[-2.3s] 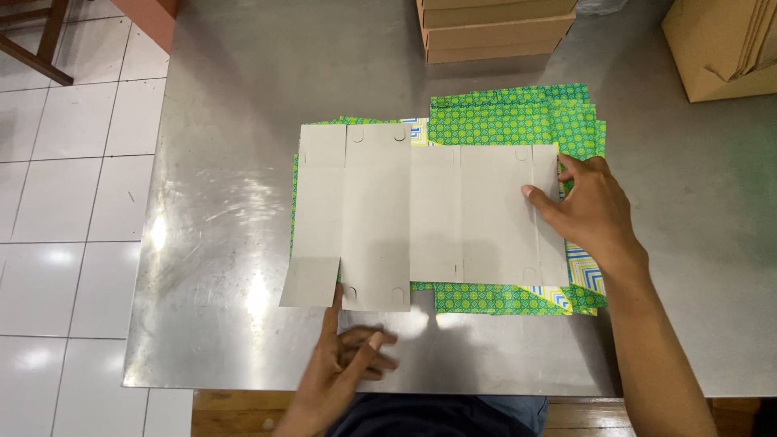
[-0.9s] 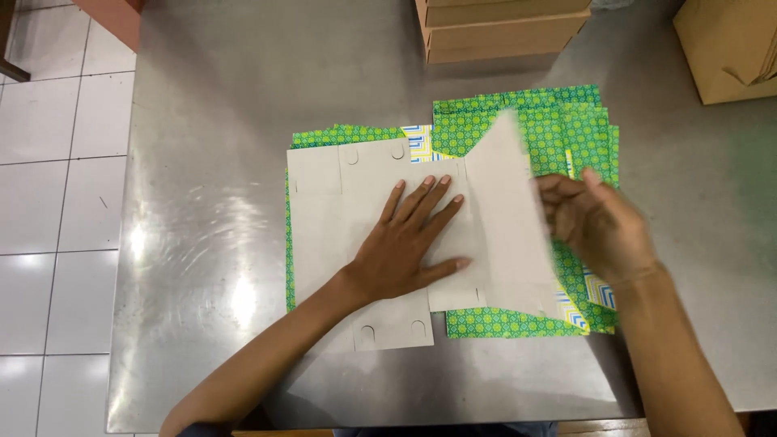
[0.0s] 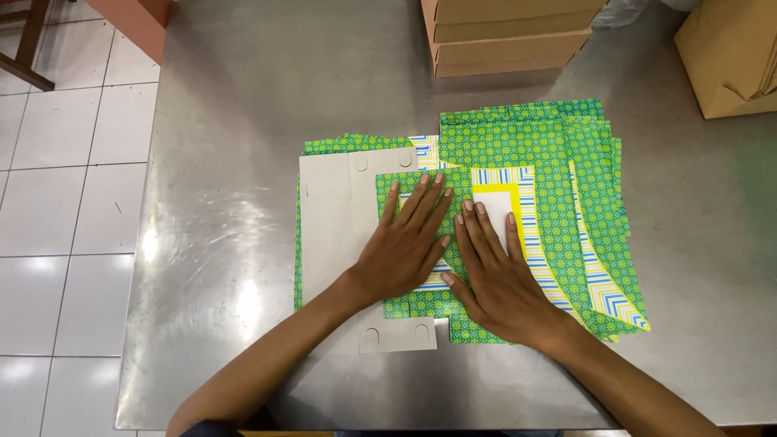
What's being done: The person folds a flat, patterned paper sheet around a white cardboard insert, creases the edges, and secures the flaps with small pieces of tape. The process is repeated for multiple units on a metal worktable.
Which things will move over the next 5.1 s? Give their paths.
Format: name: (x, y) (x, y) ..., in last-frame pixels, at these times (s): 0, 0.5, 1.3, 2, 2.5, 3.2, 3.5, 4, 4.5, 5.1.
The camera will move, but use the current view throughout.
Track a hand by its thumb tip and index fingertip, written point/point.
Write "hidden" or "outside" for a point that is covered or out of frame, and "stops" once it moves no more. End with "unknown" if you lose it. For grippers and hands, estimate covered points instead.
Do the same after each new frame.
left hand: (448, 240)/(453, 195) (446, 241)/(452, 196) (445, 236)/(451, 192) (449, 239)/(454, 195) (448, 239)/(454, 197) (448, 238)/(455, 195) (447, 239)/(454, 195) (448, 239)/(454, 196) (448, 239)/(450, 183) (414, 234)/(373, 171)
right hand: (443, 275)/(451, 220) (456, 207)/(466, 161) (468, 209)/(482, 170) (473, 281)/(480, 228) (471, 218)/(484, 179) (467, 184)/(489, 148) (469, 230)/(490, 191) (472, 262)/(485, 217) (456, 216)/(452, 168) (455, 237)/(453, 188)

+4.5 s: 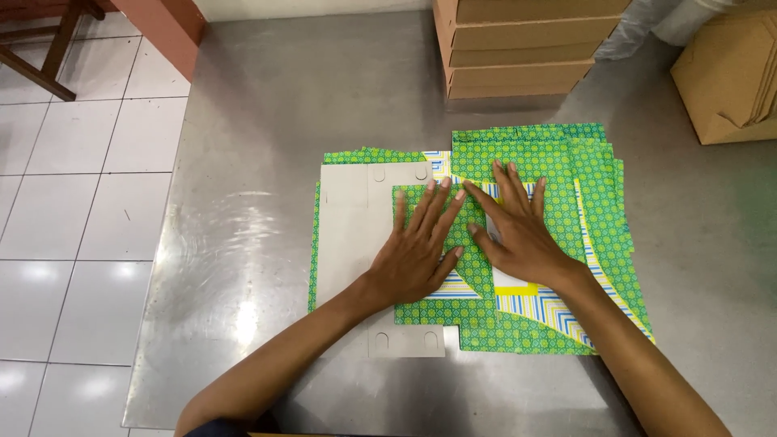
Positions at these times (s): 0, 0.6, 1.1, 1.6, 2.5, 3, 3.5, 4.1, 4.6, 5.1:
green patterned box blank with white back: (414, 255) (418, 255) (417, 255) (426, 258) (439, 260) (454, 175) (448, 217) (457, 225) (437, 234) (434, 233)
left hand: (461, 247)/(465, 194) (428, 242)/(390, 183) (408, 221)/(393, 191) (424, 172)/(438, 181) (400, 208)/(415, 198) (329, 142)/(383, 179) (273, 108)/(344, 138) (468, 280)/(475, 219) (420, 188)/(414, 146) (468, 267)/(471, 212)
right hand: (469, 227)/(466, 181) (468, 246)/(466, 200) (469, 246)/(468, 200) (485, 245)/(492, 190) (568, 209)/(592, 218) (623, 172)/(627, 176) (575, 188)/(584, 172) (573, 190)/(580, 173) (486, 245)/(480, 219) (488, 244)/(481, 215)

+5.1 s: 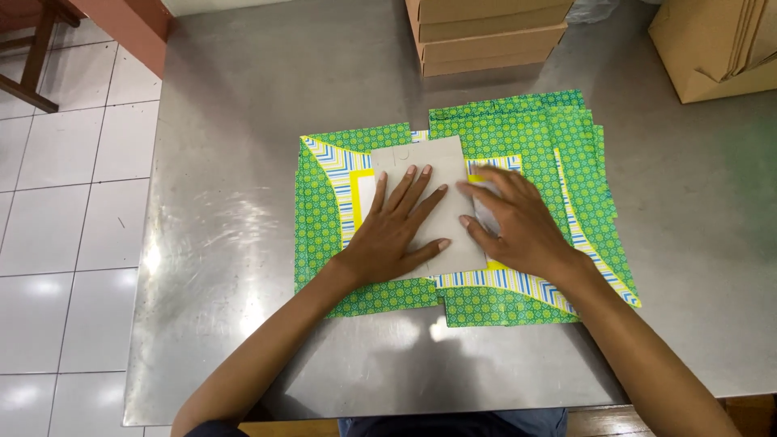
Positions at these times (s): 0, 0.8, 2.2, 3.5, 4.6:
right hand: (467, 220)/(459, 192) (464, 198)/(490, 152) (473, 228)/(487, 187) (469, 222)/(481, 183) (462, 149)/(484, 114)

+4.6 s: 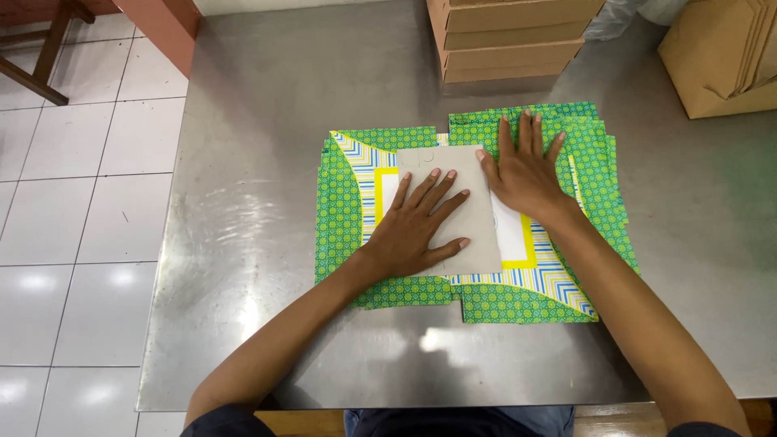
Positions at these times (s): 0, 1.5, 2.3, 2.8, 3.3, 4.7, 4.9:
green patterned box blank with white back: (425, 215) (428, 215) (432, 215) (433, 215) (444, 216) (462, 196) (447, 216)
left hand: (467, 243)/(468, 195) (468, 244)/(470, 196) (441, 231)/(398, 149) (440, 230)/(422, 148) (448, 183)/(441, 141) (504, 281)/(529, 258) (496, 280)/(515, 259)
right hand: (482, 152)/(503, 120) (487, 191)/(505, 155) (487, 176)/(502, 146) (495, 217)/(502, 166) (524, 171)/(498, 164) (564, 184)/(560, 188) (596, 216)/(580, 193)

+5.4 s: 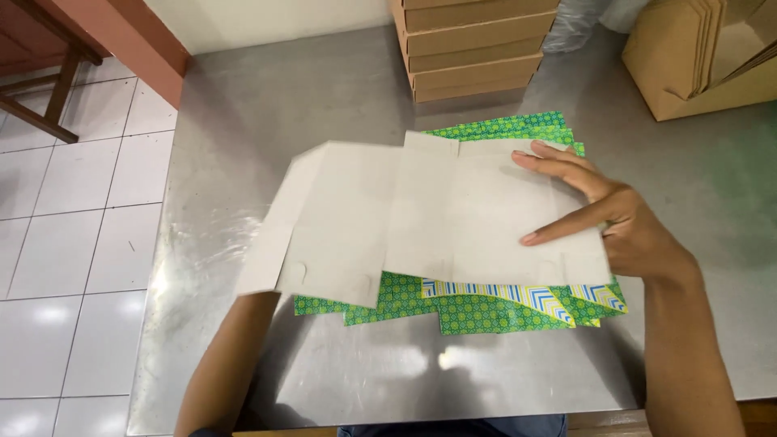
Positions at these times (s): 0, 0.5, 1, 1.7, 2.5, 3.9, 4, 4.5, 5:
green patterned box blank with white back: (425, 216) (421, 221) (424, 223) (432, 221) (429, 215) (432, 217) (430, 227) (443, 215) (430, 217)
left hand: (346, 172)/(375, 181) (316, 156)/(328, 164) (330, 178)/(327, 173) (309, 166)/(311, 169) (310, 191)/(304, 169) (318, 187)/(314, 169) (327, 187)/(325, 170) (358, 216)/(356, 192) (354, 222)/(361, 208)
right hand: (549, 246)/(530, 239) (512, 247)/(500, 246) (522, 222)/(493, 190) (525, 221)/(510, 189) (530, 235)/(509, 184) outside outside outside (454, 267)/(451, 287)

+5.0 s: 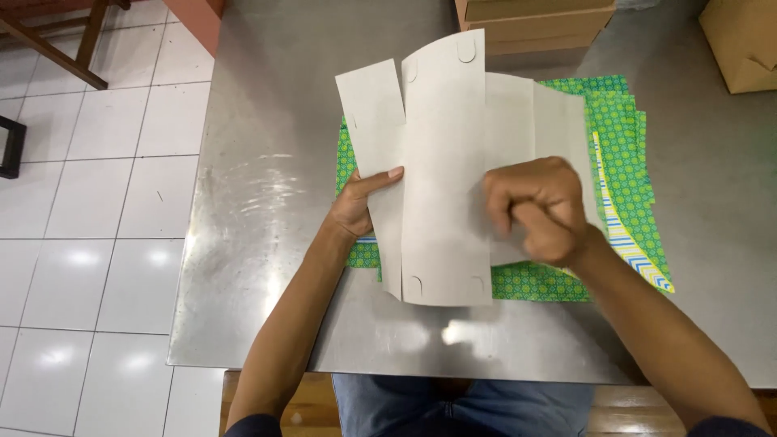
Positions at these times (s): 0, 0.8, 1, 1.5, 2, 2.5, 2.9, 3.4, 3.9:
green patterned box blank with white back: (480, 172) (499, 160) (504, 191) (509, 181) (521, 173) stops
left hand: (401, 173)/(407, 159) (398, 159)/(399, 142) (400, 159)/(371, 119) (358, 186)/(404, 161) (407, 266)/(422, 175) (408, 256)/(417, 192) (414, 282)/(426, 185) (413, 220)/(419, 212) (413, 198)/(411, 185)
right hand: (519, 216)/(515, 237) (614, 111)/(620, 85) (624, 104)/(662, 63) (463, 201)/(457, 161) (474, 193)/(468, 154) (475, 192)/(469, 154) (476, 193)/(469, 155) (468, 259)/(467, 224) (464, 273)/(468, 240)

